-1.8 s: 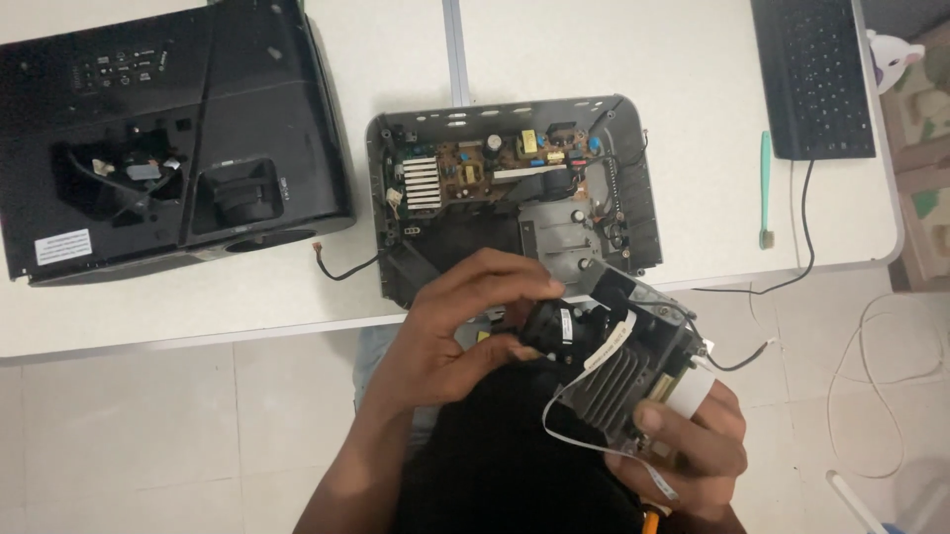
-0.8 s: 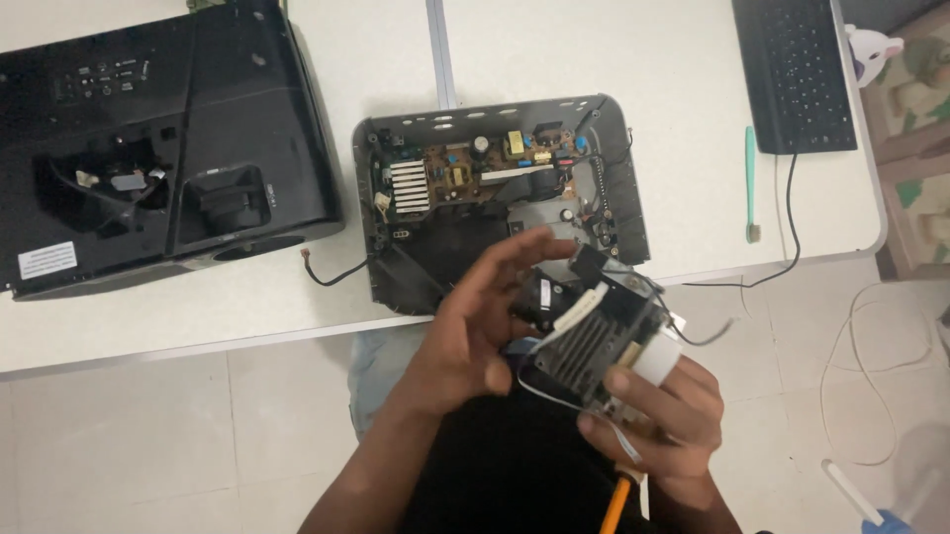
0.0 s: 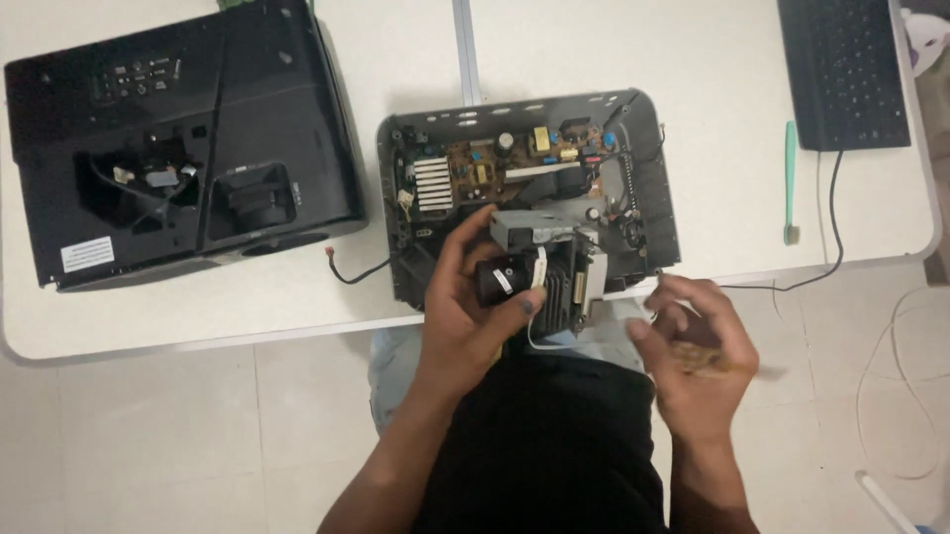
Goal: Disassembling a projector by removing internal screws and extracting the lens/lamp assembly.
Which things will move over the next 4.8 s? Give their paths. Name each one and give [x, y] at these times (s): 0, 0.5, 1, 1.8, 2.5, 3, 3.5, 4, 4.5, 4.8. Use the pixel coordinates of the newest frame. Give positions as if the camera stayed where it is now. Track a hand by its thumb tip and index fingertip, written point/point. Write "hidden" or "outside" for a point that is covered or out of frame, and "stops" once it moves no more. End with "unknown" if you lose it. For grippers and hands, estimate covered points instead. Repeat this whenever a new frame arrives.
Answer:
orange-handled screwdriver: [710, 359] [717, 351] [692, 353] [680, 284] [646, 291] [666, 285] [645, 292] [642, 297] [596, 351] [612, 360]
left hand: [537, 293]/[495, 212] [576, 333]/[497, 245] [575, 340]/[502, 258] [523, 298]/[479, 234] [547, 302]/[491, 231] [541, 295]/[484, 222] [511, 300]/[471, 226] [506, 309]/[474, 225] [533, 295]/[483, 222] [519, 287]/[480, 222]
right hand: [633, 320]/[664, 280] [625, 290]/[642, 275] [625, 282]/[637, 284] [681, 294]/[647, 282] [611, 312]/[623, 275] [652, 315]/[651, 253] [653, 323]/[652, 272] [646, 330]/[649, 280] [539, 399]/[589, 319] [577, 347]/[586, 347]

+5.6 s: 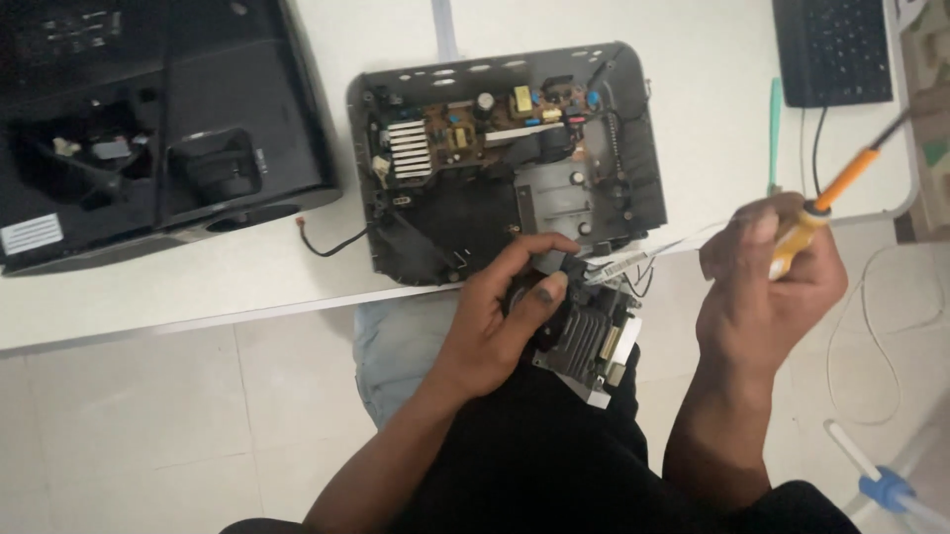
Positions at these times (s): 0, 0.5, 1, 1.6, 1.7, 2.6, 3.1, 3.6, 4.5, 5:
projector lens assembly with heatsink: [583, 328] [633, 329] [642, 326] [638, 326] [638, 327] [613, 305] [581, 276] [548, 258] [549, 255] [574, 296]
orange-handled screwdriver: [821, 205] [682, 200] [615, 199] [601, 206] [601, 206] [637, 187] [734, 239] [689, 291] [653, 254] [674, 269]
left hand: [555, 278]/[575, 250] [608, 317]/[625, 233] [638, 362]/[639, 259] [633, 361]/[636, 260] [631, 361]/[637, 259] [600, 328]/[598, 236] [582, 302]/[567, 215] [563, 283]/[539, 203] [544, 302]/[524, 221] [539, 322]/[548, 241]
right hand: [766, 215]/[745, 232] [646, 217]/[646, 232] [620, 210]/[606, 230] [616, 223]/[596, 238] [617, 226]/[597, 239] [621, 220]/[606, 218] [754, 265]/[740, 225] [707, 308]/[718, 289] [622, 303]/[617, 234] [618, 333]/[634, 240]

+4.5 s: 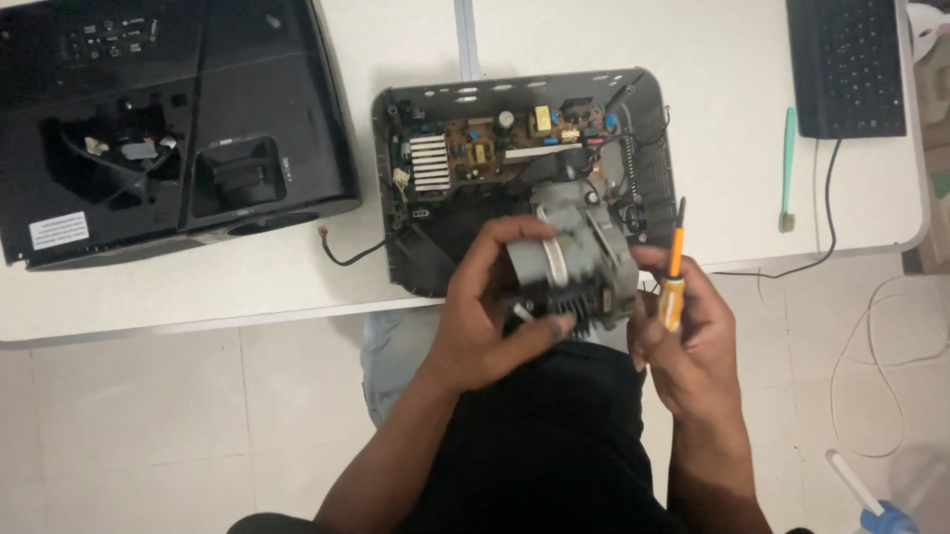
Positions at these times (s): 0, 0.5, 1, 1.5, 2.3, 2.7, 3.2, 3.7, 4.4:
projector lens assembly with heatsink: [573, 274] [595, 315] [635, 298] [565, 322] [565, 290] [546, 299] [503, 287] [551, 287] [577, 305]
orange-handled screwdriver: [672, 277] [694, 294] [725, 385] [694, 426] [646, 391] [616, 371] [652, 359] [678, 316] [681, 305]
left hand: [566, 321]/[549, 239] [559, 340]/[573, 261] [531, 317]/[564, 215] [471, 366]/[568, 221] [543, 298]/[542, 213] [514, 284]/[530, 210] [528, 341]/[479, 236] [581, 335]/[539, 260] [602, 341]/[574, 288]
right hand: [641, 324]/[635, 255] [636, 354]/[655, 263] [649, 360]/[718, 340] [626, 382]/[693, 363] [608, 366]/[616, 350] [581, 367]/[625, 319] [618, 364]/[634, 333] [614, 332]/[658, 312] [621, 302]/[623, 288]

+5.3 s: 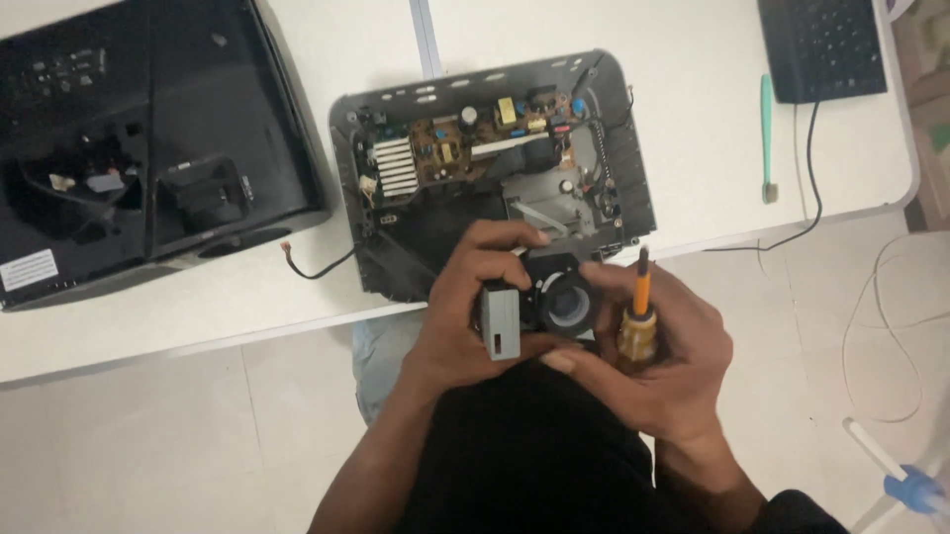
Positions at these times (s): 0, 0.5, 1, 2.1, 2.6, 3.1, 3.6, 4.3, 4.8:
projector lens assembly with heatsink: [543, 301] [544, 306] [547, 296] [551, 308] [543, 315] [553, 326] [546, 328] [553, 344] [539, 350]
orange-handled screwdriver: [640, 314] [625, 326] [670, 319] [636, 316] [661, 319] [652, 269] [632, 275] [643, 256] [655, 322]
left hand: [555, 336]/[524, 283] [563, 339]/[536, 288] [568, 328]/[539, 273] [563, 338]/[542, 284] [561, 366]/[537, 279] [575, 363]/[546, 287] [576, 358]/[540, 284] [574, 366]/[555, 295] [557, 404]/[544, 310]
right hand: [548, 349]/[593, 274] [571, 340]/[580, 278] [562, 327]/[606, 271] [554, 348]/[584, 280] [590, 316]/[605, 252] [584, 308]/[586, 249] [579, 299]/[575, 260] [580, 309]/[586, 245] [591, 370]/[574, 294]

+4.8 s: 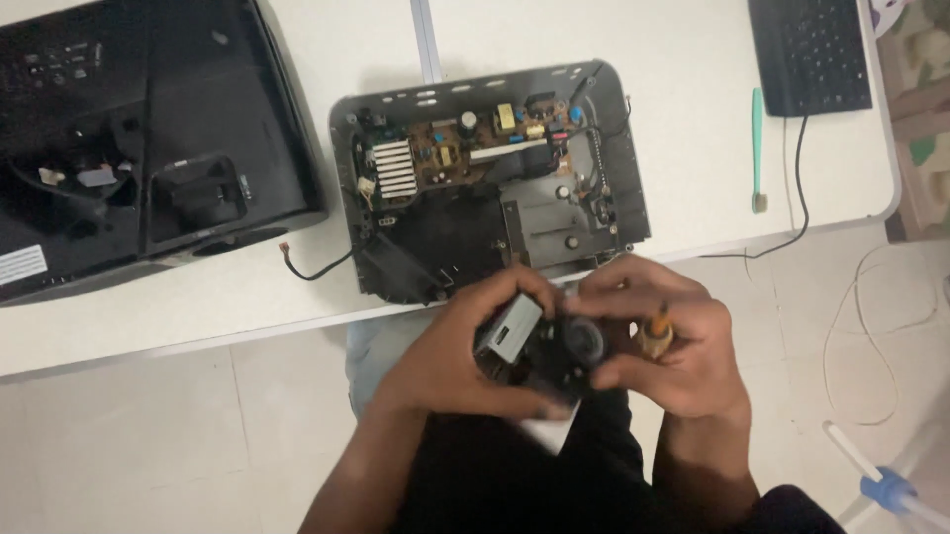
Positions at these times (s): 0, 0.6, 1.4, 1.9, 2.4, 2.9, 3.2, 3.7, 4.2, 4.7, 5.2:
projector lens assembly with heatsink: [542, 357] [543, 342] [528, 364] [552, 304] [465, 227] [511, 215] [564, 227] [575, 231] [568, 225] [544, 228] [542, 228]
orange-handled screwdriver: [656, 332] [632, 321] [606, 335] [650, 286] [744, 239] [716, 248] [663, 275] [646, 305] [667, 320] [641, 350] [632, 349]
left hand: [560, 411]/[548, 318] [577, 375]/[534, 303] [472, 447]/[489, 260] [563, 381]/[538, 218] [471, 313]/[436, 163] [547, 291]/[486, 153] [593, 292]/[545, 170] [602, 306]/[552, 176] [560, 323]/[535, 176] [484, 293]/[575, 205] [478, 271]/[561, 197]
right hand: [592, 378]/[576, 302] [578, 357]/[607, 337] [577, 368]/[553, 312] [611, 304]/[609, 251] [698, 229]/[706, 200] [681, 244]/[682, 228] [612, 286]/[619, 253] [573, 316]/[605, 289] [593, 315]/[616, 303] [571, 336]/[594, 313] [574, 325]/[584, 313]

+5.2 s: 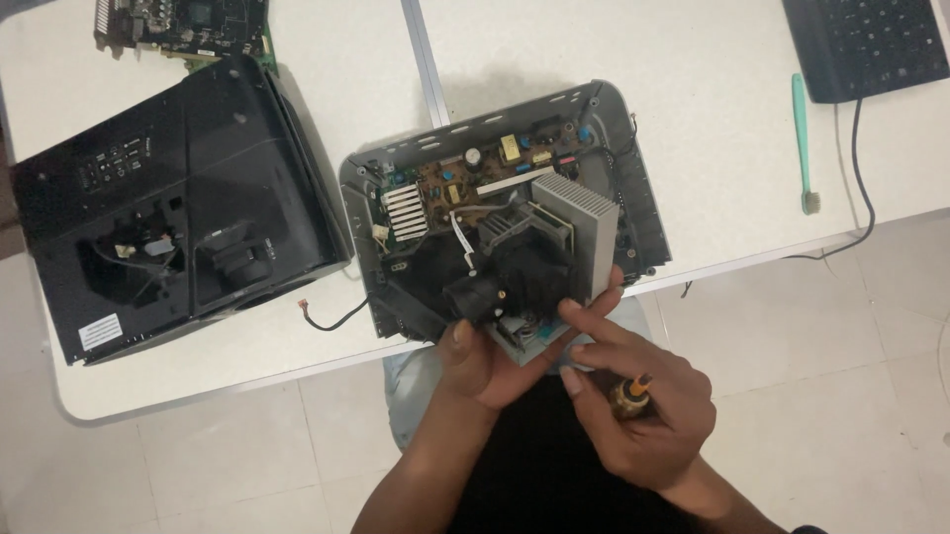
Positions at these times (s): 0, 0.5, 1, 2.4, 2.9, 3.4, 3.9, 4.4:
projector lens assembly with heatsink: [531, 270] [550, 272] [567, 266] [580, 246] [575, 241] [569, 245] [577, 233] [573, 235]
orange-handled screwdriver: [631, 395] [701, 367] [767, 319] [653, 294] [639, 290] [630, 292] [629, 285] [622, 281]
left hand: [461, 324]/[558, 231] [539, 366]/[521, 226] [602, 323]/[538, 213] [528, 235]/[548, 188] [557, 251]/[553, 180] [537, 241]/[544, 182] [489, 218]/[511, 191] [516, 276]/[514, 204]
right hand: [569, 369]/[579, 357] [632, 353]/[647, 341] [700, 304]/[714, 298] [607, 295]/[617, 274] [602, 287]/[614, 269] [589, 291]/[604, 276] [585, 290]/[598, 272] [585, 287]/[594, 268]

